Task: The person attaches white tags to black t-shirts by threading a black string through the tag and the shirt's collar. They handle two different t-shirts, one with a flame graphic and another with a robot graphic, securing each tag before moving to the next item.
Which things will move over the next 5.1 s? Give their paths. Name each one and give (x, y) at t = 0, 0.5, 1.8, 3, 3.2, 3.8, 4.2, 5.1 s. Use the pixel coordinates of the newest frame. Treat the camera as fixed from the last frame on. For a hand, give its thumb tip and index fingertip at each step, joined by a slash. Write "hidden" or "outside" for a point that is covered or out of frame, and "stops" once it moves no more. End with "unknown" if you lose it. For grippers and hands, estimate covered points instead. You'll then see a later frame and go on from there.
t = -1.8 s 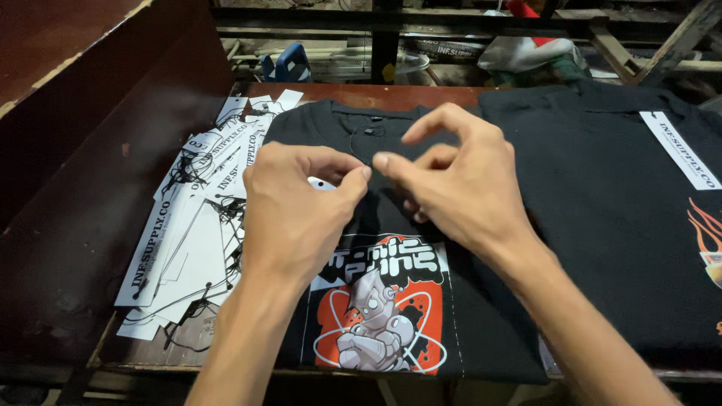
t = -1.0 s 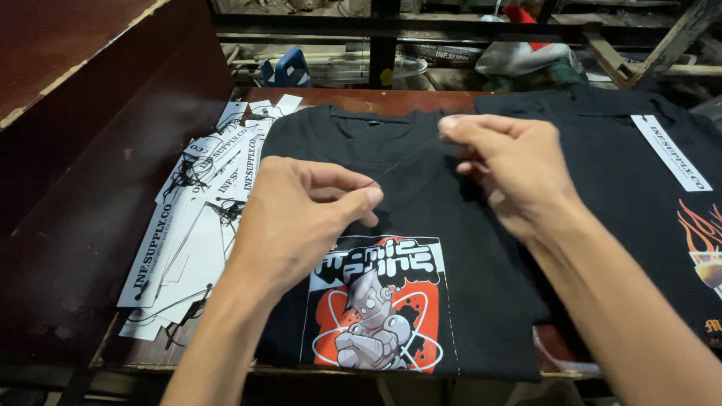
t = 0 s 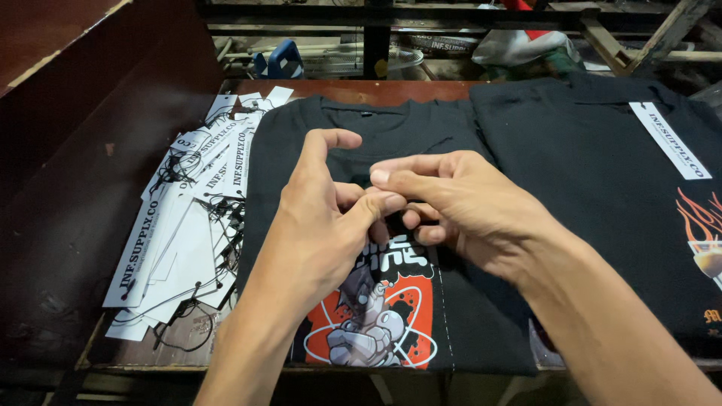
black tag string: (378, 187) (386, 182) (392, 174) (403, 188) (401, 188) (409, 184) (405, 187) (398, 191)
left hand: (395, 196)/(365, 151) (384, 204)/(367, 173) (376, 208)/(383, 219) (382, 209)/(388, 213) (381, 213)/(388, 217) (369, 220)/(377, 228) (356, 227)/(367, 236) (320, 242)/(333, 246)
right hand: (376, 178)/(372, 183) (392, 174)/(397, 161) (381, 200)/(372, 212) (408, 168)/(411, 191) (418, 160)/(420, 174) (448, 142)/(450, 152) (457, 139)/(459, 148) (469, 139)/(470, 148)

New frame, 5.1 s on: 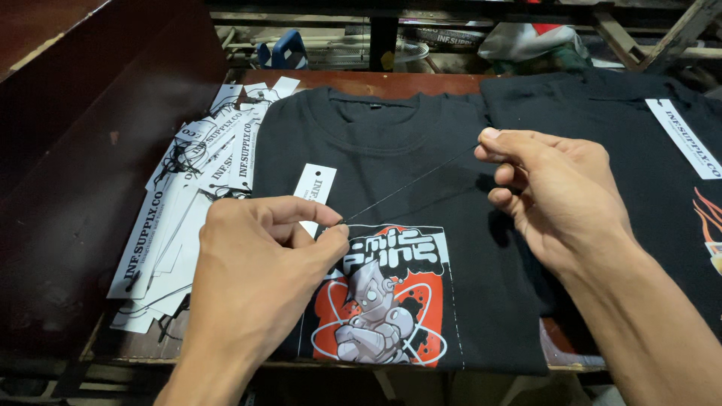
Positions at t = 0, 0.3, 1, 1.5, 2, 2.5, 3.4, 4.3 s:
white paper hang tag: (312, 192) (312, 192) (305, 220) (308, 214) (338, 213) (370, 231) stops
black tag string: (408, 185) (408, 186) (430, 172) (446, 173) (408, 190) (408, 200) hidden (415, 190)
left hand: (330, 236)/(342, 240) (318, 238)/(331, 241) (305, 180)/(316, 185) (326, 184)/(290, 152) (359, 176)/(332, 143) (390, 185)/(384, 159) (379, 184)/(378, 164) (382, 189)/(375, 168)
right hand: (482, 133)/(483, 142) (493, 132)/(493, 141) (492, 121)/(505, 134) (503, 80)/(508, 102) (429, 173)/(422, 162) (391, 191)/(391, 195) (401, 181)/(398, 181) (406, 193)/(403, 185)

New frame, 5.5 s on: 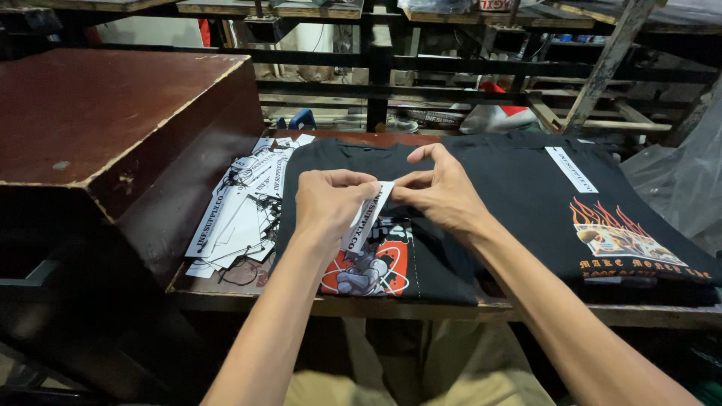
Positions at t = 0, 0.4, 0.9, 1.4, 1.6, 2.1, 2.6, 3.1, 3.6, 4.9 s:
white paper hang tag: (368, 217) (366, 215) (353, 216) (360, 216) (362, 219) (364, 226) (378, 224) (374, 227) (376, 226) (383, 231)
left hand: (371, 191)/(371, 183) (365, 191)/(371, 184) (351, 187)/(356, 179) (364, 186)/(370, 181) (361, 186)/(371, 187) (362, 187)/(371, 193) (366, 184)/(374, 184) (352, 183)/(362, 182) (349, 180)/(361, 181) (330, 171)/(335, 172)
right hand: (384, 195)/(409, 164) (384, 194)/(409, 162) (369, 194)/(390, 159) (384, 190)/(395, 153) (377, 194)/(379, 180) (375, 194)/(369, 186) (376, 189)/(378, 191) (369, 190)/(373, 195) (373, 192)/(378, 196) (392, 188)/(396, 193)

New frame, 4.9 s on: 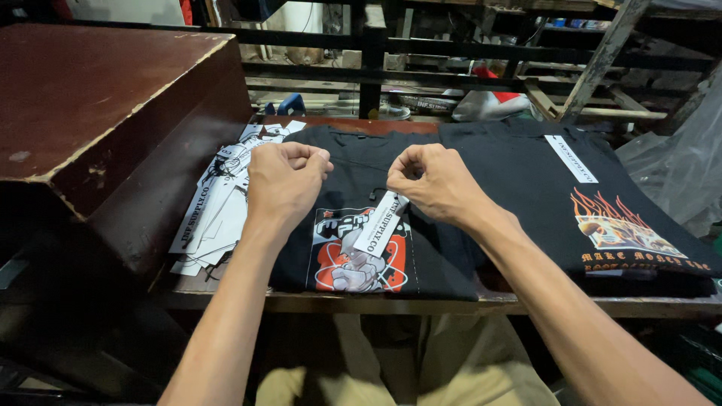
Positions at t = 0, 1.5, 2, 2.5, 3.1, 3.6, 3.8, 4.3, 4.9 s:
white paper hang tag: (380, 223) (408, 199) (399, 194) stops
black tag string: (361, 167) (358, 152) (366, 167) (363, 173) (364, 179) (361, 163) (362, 159) (360, 166) (362, 166)
left hand: (323, 160)/(329, 160) (307, 126)/(302, 129) (346, 130)/(347, 130) (353, 126)/(355, 125) (351, 137)/(352, 136) (354, 131)/(354, 128) (348, 129)/(353, 123) (344, 135)/(344, 137) (353, 129)/(353, 130)
right hand: (389, 177)/(393, 183) (397, 154)/(395, 155) (365, 130)/(358, 124) (360, 131)/(354, 127) (360, 137)/(359, 137) (354, 132)/(356, 133) (359, 133)/(357, 129) (360, 132)/(353, 127) (362, 129)/(364, 131)

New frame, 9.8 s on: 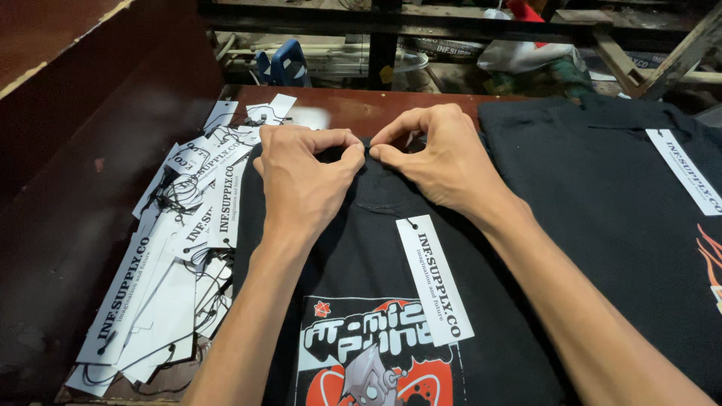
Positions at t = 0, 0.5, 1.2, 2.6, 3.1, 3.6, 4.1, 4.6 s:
left hand: (351, 145)/(361, 147) (357, 149)/(366, 149) (360, 154)/(365, 153) (368, 156)/(370, 154) (367, 153)/(365, 151) (364, 153)/(363, 158) (366, 155)/(362, 156) (368, 160)/(366, 155)

